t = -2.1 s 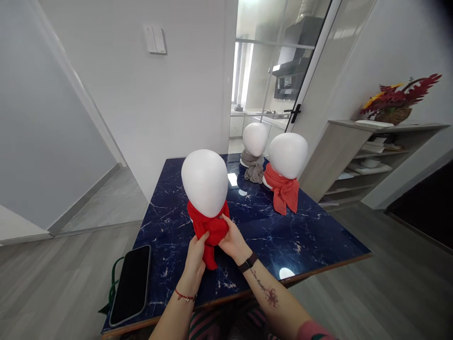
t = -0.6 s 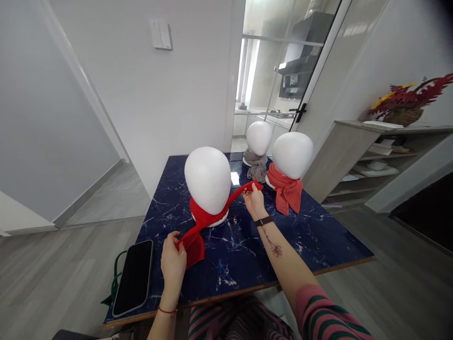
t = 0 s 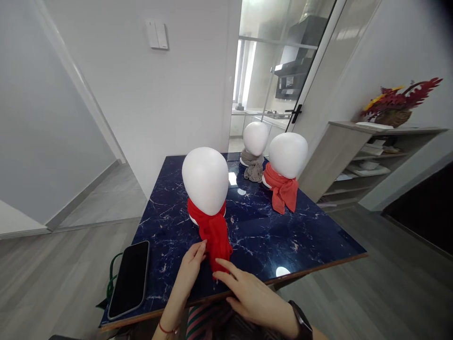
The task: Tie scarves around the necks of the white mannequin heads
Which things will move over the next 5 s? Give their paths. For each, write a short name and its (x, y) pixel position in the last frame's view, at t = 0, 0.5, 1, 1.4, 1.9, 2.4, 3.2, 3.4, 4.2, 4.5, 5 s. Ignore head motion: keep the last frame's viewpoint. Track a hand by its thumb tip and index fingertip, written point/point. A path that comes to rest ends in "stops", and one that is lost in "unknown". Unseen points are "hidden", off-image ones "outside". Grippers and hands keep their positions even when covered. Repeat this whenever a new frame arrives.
white mannequin head: (205, 183) (205, 183) (206, 185) (206, 180) (279, 164) (357, 184) (339, 183) (332, 184) (340, 192) stops
bright red scarf: (212, 230) (213, 232) (212, 233) (213, 228) (265, 222) (338, 234) (327, 233) (322, 231) (329, 235) stops
left hand: (206, 244)/(207, 241) (210, 233)/(209, 235) (189, 220)/(192, 211) (198, 217)/(198, 211) (257, 230)/(257, 220) (308, 237)/(297, 213) (310, 233)/(306, 210) (309, 235)/(304, 211) (224, 255)/(222, 242) (224, 257)/(223, 244) (224, 255)/(220, 239)
right hand: (230, 297)/(213, 279) (221, 231)/(219, 225) (227, 207)/(223, 206) (229, 204)/(226, 204) (287, 204)/(280, 200) (360, 220)/(349, 219) unknown

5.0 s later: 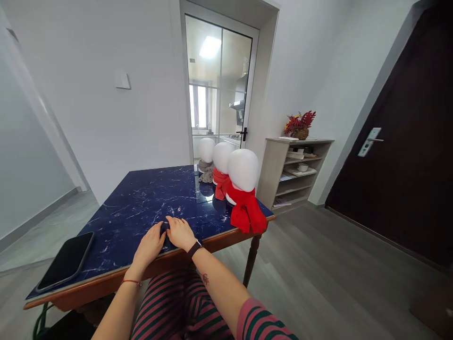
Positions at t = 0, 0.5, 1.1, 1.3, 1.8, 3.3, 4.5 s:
left hand: (165, 232)/(165, 223) (164, 229)/(156, 218) (166, 231)/(162, 222) (165, 231)/(159, 220) (166, 233)/(163, 223) (166, 232)/(161, 224) (150, 218)/(144, 209)
right hand: (168, 230)/(167, 217) (170, 227)/(175, 212) (172, 226)/(176, 215) (172, 227)/(177, 215) (172, 227)/(175, 221) (171, 227)/(177, 218) (196, 204)/(198, 196)

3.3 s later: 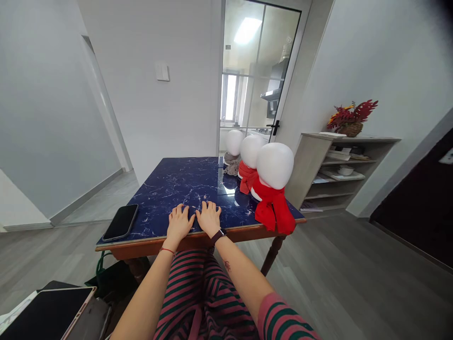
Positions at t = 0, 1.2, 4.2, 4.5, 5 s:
white mannequin head: (275, 168) (275, 168) (225, 154) (197, 154) (197, 156)
bright red scarf: (273, 204) (273, 204) (219, 186) (200, 183) (201, 185)
left hand: (193, 215)/(189, 206) (180, 200)/(175, 192) (206, 182)/(209, 170) (189, 180)/(189, 170) (186, 181)/(185, 177)
right hand: (198, 210)/(203, 203) (220, 194)/(223, 186) (231, 173)/(228, 174) (208, 170)/(206, 168) (214, 171)/(215, 171)

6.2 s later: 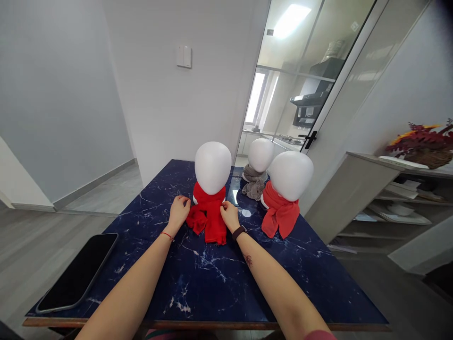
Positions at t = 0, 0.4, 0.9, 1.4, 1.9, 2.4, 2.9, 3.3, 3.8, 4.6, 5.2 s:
bright red scarf: (210, 211) (210, 212) (210, 211) (208, 209) (205, 207) (205, 207) (207, 201) (214, 206) (212, 210) (206, 202) (207, 203)
left hand: (192, 203)/(193, 204) (200, 208)/(204, 204) (199, 211)/(204, 206) (188, 206)/(191, 203) (182, 203)/(183, 196) (189, 199)/(187, 196) (176, 199)/(175, 193) (178, 198)/(170, 192) (171, 201)/(172, 197) (198, 210)/(203, 205) (203, 205)/(201, 211)
right hand: (223, 206)/(220, 206) (221, 208)/(218, 201) (222, 212)/(215, 202) (221, 209)/(217, 204) (232, 200)/(229, 201) (220, 208)/(215, 203) (232, 201)/(230, 201) (241, 199)/(238, 196) (241, 201)/(245, 196) (222, 206)/(219, 203) (224, 205)/(222, 201)

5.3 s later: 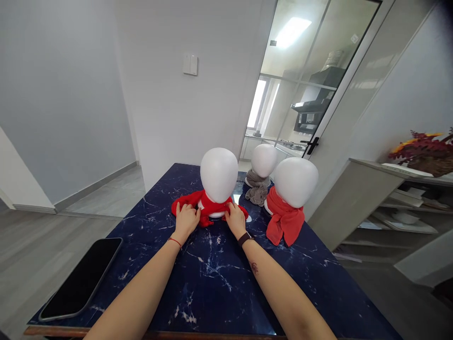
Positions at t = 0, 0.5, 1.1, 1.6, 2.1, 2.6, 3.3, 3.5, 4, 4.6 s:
white mannequin head: (219, 178) (219, 178) (219, 178) (219, 178) (219, 178) (219, 178) (219, 178) (219, 178) (223, 169) (275, 140)
bright red scarf: (210, 209) (210, 205) (212, 211) (220, 224) (217, 223) (216, 219) (215, 221) (215, 223) (210, 220) (212, 207)
left hand: (201, 208)/(199, 217) (185, 206)/(184, 203) (230, 224)/(224, 236) (212, 219)/(219, 206) (209, 214)/(204, 215) (210, 216)/(211, 216) (204, 216)/(202, 209) (209, 221)/(205, 211) (211, 225)/(203, 204) (204, 219)/(198, 207)
right hand: (229, 210)/(226, 205) (243, 205)/(240, 205) (226, 213)/(222, 213) (225, 207)/(227, 208) (241, 207)/(240, 205) (229, 207)/(226, 207) (240, 208)/(239, 204) (231, 207)/(228, 199) (215, 209)/(225, 195) (249, 172)/(253, 171)

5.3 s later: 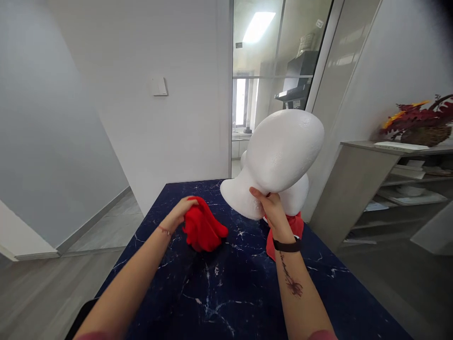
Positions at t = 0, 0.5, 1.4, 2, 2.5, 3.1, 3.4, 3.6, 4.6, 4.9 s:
white mannequin head: (278, 161) (259, 166) (181, 203) (160, 185) (166, 179) stops
bright red scarf: (203, 227) (201, 204) (209, 205) (200, 198) (204, 189) (207, 193) stops
white mannequin head: (296, 195) (296, 195) (296, 195) (296, 195) (296, 195) (285, 190) (286, 191) (287, 192) (203, 209) (203, 209)
coral pink scarf: (293, 229) (293, 229) (293, 229) (293, 229) (293, 229) (277, 224) (279, 227) (280, 228) (213, 249) (215, 249)
left hand: (198, 203)/(201, 201) (199, 210)/(195, 204) (196, 227)/(190, 218) (173, 199)/(158, 199) (178, 195)/(160, 192) (207, 237)/(204, 224) (208, 239)/(207, 227) (207, 239)/(206, 227) (198, 243)/(188, 225) (199, 249)/(197, 244)
right hand: (251, 189)/(257, 177) (239, 194)/(246, 184) (194, 240)/(200, 208) (199, 217)/(194, 203) (203, 202)/(205, 191) (285, 218)/(291, 214) (291, 217)/(296, 217) (295, 218)/(295, 220) (222, 243)/(222, 234) (229, 244)/(228, 231)

